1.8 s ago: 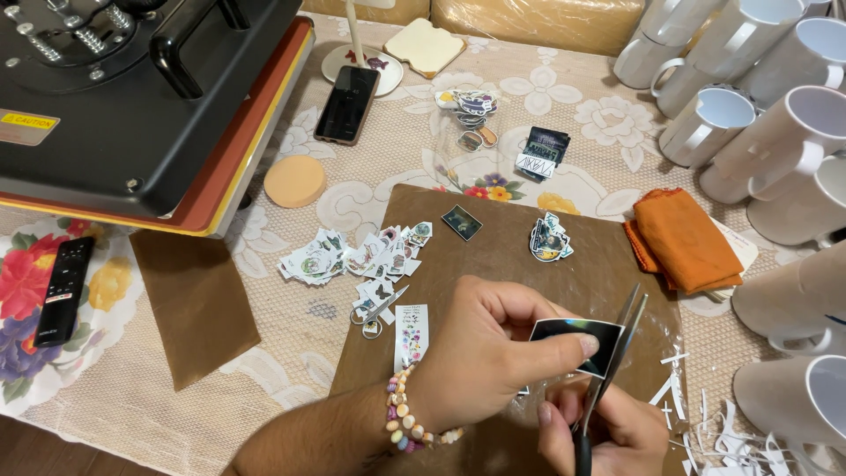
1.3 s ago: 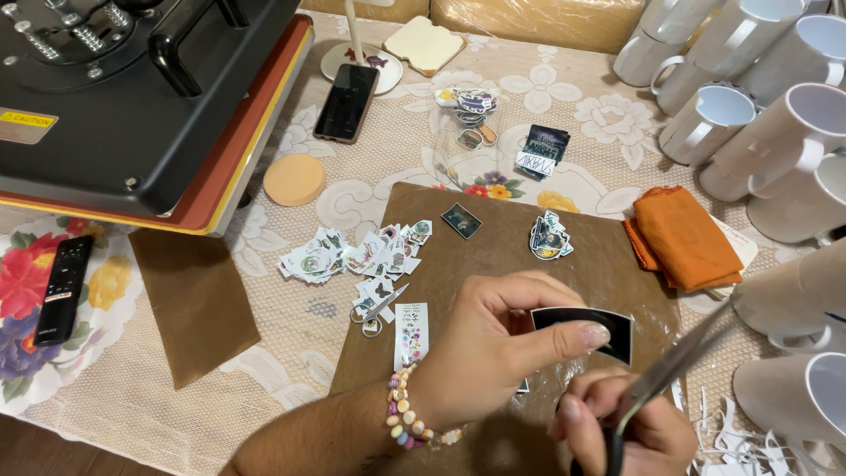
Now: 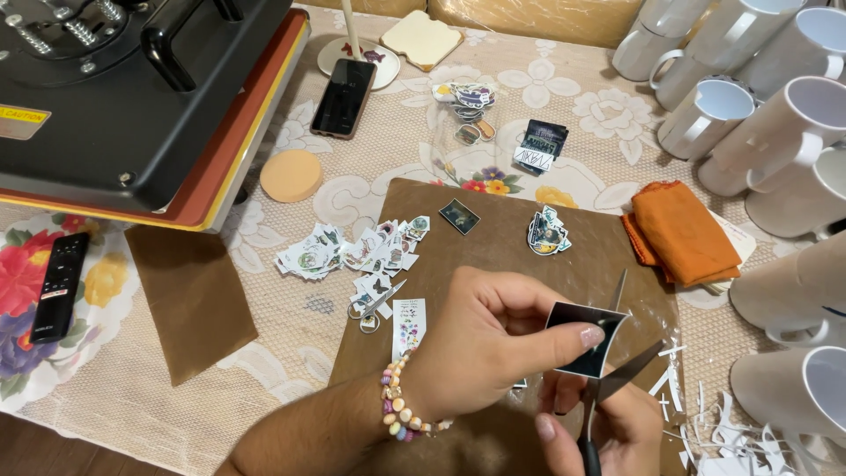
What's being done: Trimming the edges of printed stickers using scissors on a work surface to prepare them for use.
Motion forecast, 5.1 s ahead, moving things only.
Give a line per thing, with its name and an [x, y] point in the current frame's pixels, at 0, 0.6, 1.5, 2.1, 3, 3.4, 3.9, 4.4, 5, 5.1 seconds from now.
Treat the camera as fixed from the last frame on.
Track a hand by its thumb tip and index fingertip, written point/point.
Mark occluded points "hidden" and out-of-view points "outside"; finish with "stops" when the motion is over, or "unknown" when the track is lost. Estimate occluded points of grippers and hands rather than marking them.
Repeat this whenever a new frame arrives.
black-handled scissors: [592, 390] [591, 390] [590, 393] [590, 391] [587, 391] [586, 390] [585, 389] [583, 391] [701, 393] [684, 394]
black rectangular sticker: [582, 340] [582, 340] [581, 340] [580, 339] [576, 339] [573, 337] [571, 337] [569, 338] [505, 233] [486, 213]
left hand: [598, 339]/[592, 344] [596, 341]/[590, 340] [594, 338]/[583, 337] [592, 336]/[580, 336] [588, 332]/[565, 341] [586, 332]/[563, 341] [585, 333]/[564, 339] [586, 332]/[552, 346] [503, 233]/[500, 214] [488, 217]/[484, 203]
right hand: [540, 417]/[559, 415] [538, 418]/[559, 419] [541, 411]/[567, 431] [541, 408]/[564, 430] [541, 408]/[559, 430] [539, 407]/[558, 429] [539, 406]/[555, 429] [539, 406]/[558, 428] [620, 411]/[641, 427] [613, 409]/[634, 428]

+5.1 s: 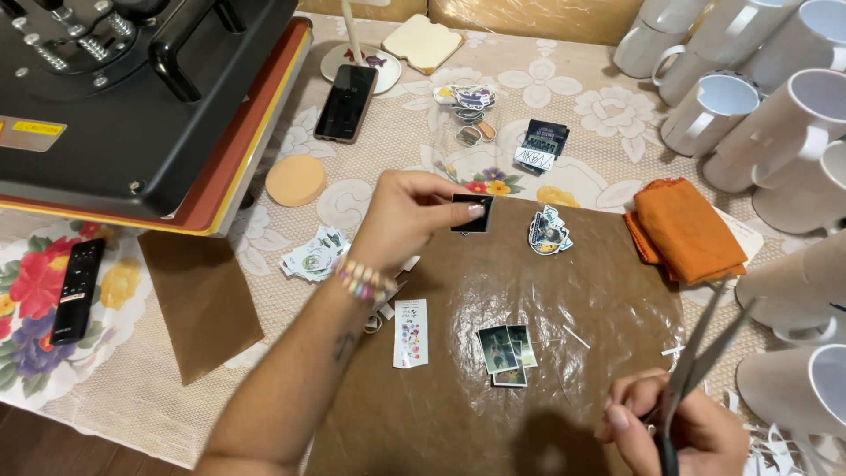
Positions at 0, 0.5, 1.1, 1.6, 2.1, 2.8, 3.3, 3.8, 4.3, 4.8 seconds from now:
black-handled scissors: [675, 389] [614, 374] [567, 367] [601, 358] [642, 356] [602, 414] stops
green rectangular picture sticker: [497, 349] [497, 349] [496, 353] [533, 359] [539, 342] [576, 352] stops
left hand: [479, 217]/[476, 203] [481, 229]/[471, 202] [492, 338]/[491, 331] [515, 359]/[514, 351] [559, 346]/[542, 357] [596, 357]/[577, 367] stops
right hand: [605, 404]/[627, 423] [572, 384]/[585, 391] [538, 383]/[549, 378] [550, 376]/[579, 378] [568, 377]/[597, 372] [544, 444]/[572, 466] [547, 437]/[565, 462] [548, 434]/[567, 460] [548, 434]/[569, 461] [548, 430]/[562, 456]

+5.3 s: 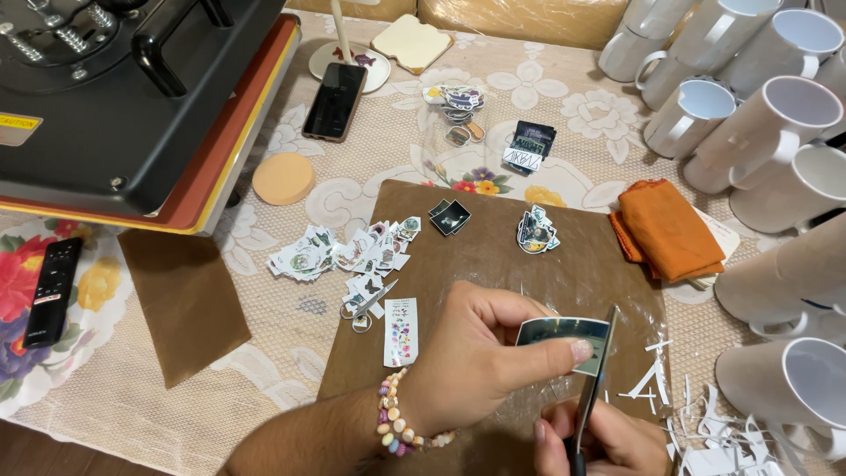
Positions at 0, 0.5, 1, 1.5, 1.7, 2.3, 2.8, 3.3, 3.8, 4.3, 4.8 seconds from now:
black-handled scissors: [587, 402] [676, 400] [726, 370] [590, 387] [591, 384] [591, 386] [589, 384] stops
green rectangular picture sticker: [563, 344] [579, 356] [612, 363] [585, 328] [586, 328] [587, 332] [582, 329] [578, 326] stops
left hand: [587, 351]/[563, 363] [600, 367]/[594, 352] [602, 369]/[600, 364] [577, 332]/[567, 329] [577, 332]/[568, 334] [578, 337]/[565, 337] [574, 332]/[559, 336] [574, 329]/[554, 337] [574, 328]/[548, 340] [573, 327]/[558, 337] [572, 326]/[548, 337]
right hand: [541, 417]/[555, 449] [587, 399]/[624, 412] [628, 366]/[668, 380] [529, 423]/[563, 427] [529, 418]/[562, 427] [531, 413]/[565, 427] [534, 410]/[566, 432] [534, 405]/[562, 431] [534, 403]/[560, 430] stops

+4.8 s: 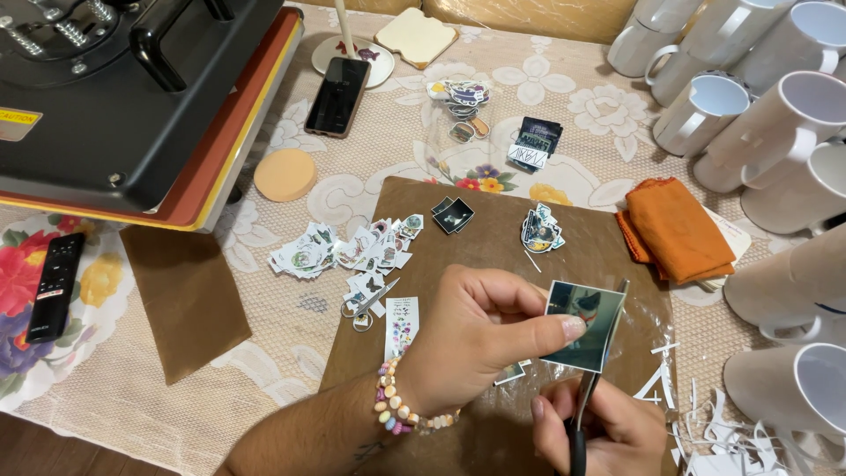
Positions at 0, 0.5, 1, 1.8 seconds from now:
black-handled scissors: [587, 386] [652, 384] [689, 370] [592, 344]
green rectangular picture sticker: [582, 325] [598, 324] [587, 319] [448, 223]
left hand: [577, 329]/[551, 340] [588, 334]/[585, 322] [574, 317]/[564, 309] [522, 377]/[486, 344]
right hand: [535, 401]/[562, 428] [572, 400]/[600, 405] [608, 370]/[644, 386] [555, 351]/[567, 359]

